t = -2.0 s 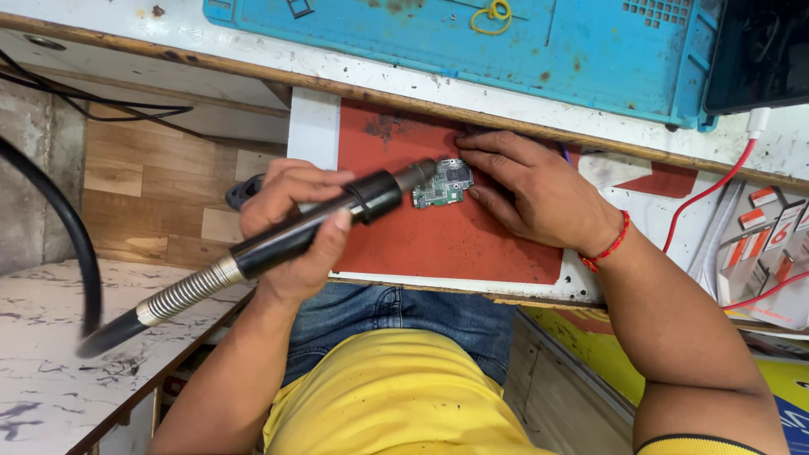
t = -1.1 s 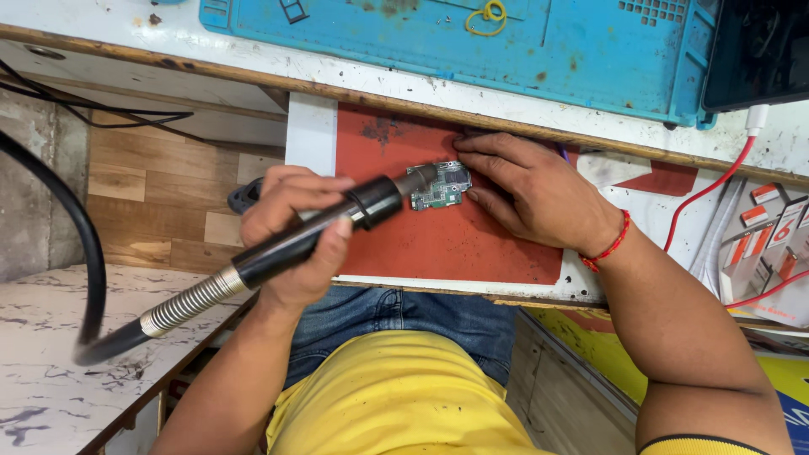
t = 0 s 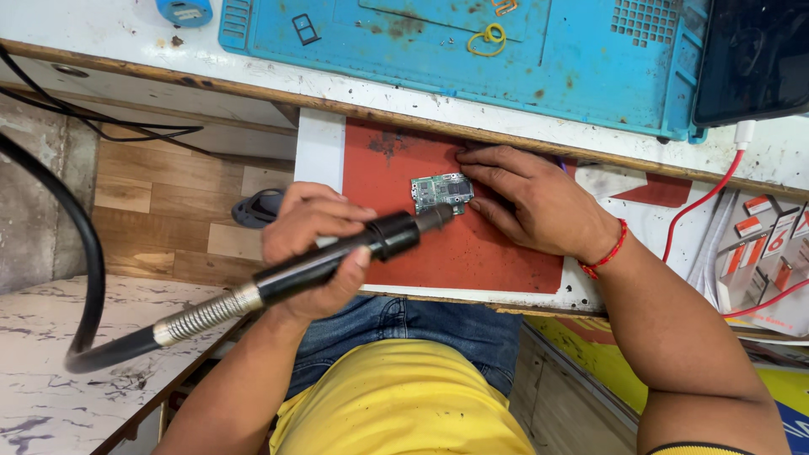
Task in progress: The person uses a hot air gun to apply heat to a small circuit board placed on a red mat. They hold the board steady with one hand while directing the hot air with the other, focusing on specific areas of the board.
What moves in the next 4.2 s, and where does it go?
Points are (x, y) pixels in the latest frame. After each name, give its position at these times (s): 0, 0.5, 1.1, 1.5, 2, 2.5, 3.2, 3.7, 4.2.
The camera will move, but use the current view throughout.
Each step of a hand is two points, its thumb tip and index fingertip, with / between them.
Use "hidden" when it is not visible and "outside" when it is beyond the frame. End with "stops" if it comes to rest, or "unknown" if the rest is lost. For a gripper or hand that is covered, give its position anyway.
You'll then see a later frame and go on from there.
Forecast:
black hot air gun: (322, 264) (312, 259) (317, 262) (310, 251) (304, 242) (308, 249) (312, 245) (305, 245) (304, 244)
left hand: (366, 250)/(352, 238) (357, 234)/(344, 225) (364, 244)/(354, 234) (351, 230)/(340, 225) (345, 218)/(336, 209) (351, 228)/(339, 219) (355, 223)/(342, 213) (344, 225)/(333, 218) (346, 228)/(334, 219)

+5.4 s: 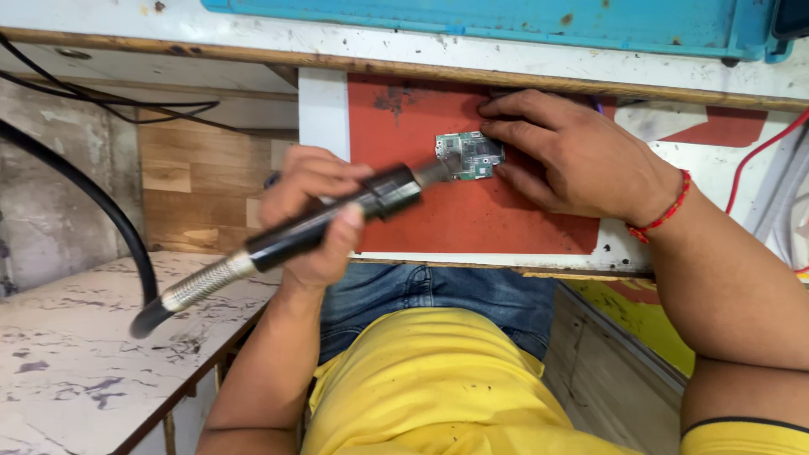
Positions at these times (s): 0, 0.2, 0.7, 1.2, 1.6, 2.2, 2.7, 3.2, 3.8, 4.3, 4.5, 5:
black hot air gun: (322, 224) (308, 213) (318, 225) (323, 224) (323, 228) (333, 239) (333, 242) (328, 228) (332, 236) (330, 233) (329, 232) (335, 239)
left hand: (359, 209)/(345, 195) (342, 190)/(332, 174) (360, 202)/(347, 191) (364, 208)/(350, 192) (364, 207)/(349, 194) (381, 232)/(368, 209) (375, 228)/(362, 210) (367, 203)/(354, 193) (373, 223)/(362, 210) (376, 215)/(364, 198) (373, 219)/(361, 201) (379, 226)/(363, 205)

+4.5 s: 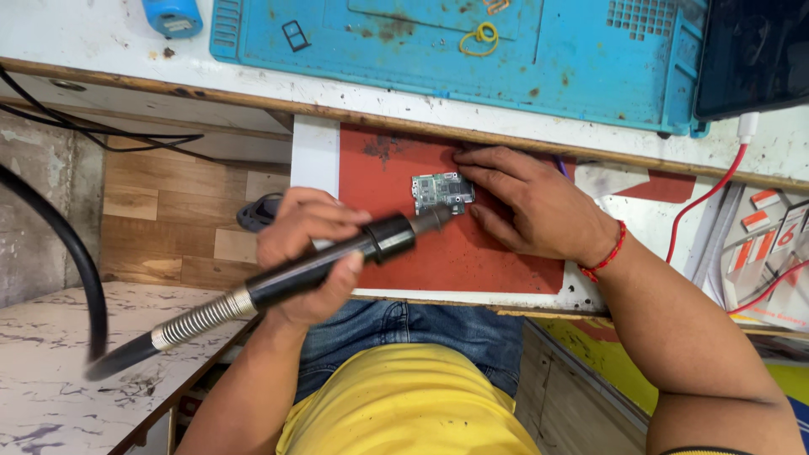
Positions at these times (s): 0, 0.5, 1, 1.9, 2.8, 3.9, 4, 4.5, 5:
black hot air gun: (320, 267) (325, 273) (329, 275) (310, 256) (311, 255) (325, 272) (317, 263) (316, 254) (313, 250)
left hand: (362, 256)/(350, 238) (368, 262)/(352, 243) (370, 269)/(354, 247) (350, 246)/(350, 215) (351, 236)/(343, 221) (365, 264)/(357, 243) (361, 244)/(350, 225) (354, 227)/(342, 211) (345, 234)/(332, 218)

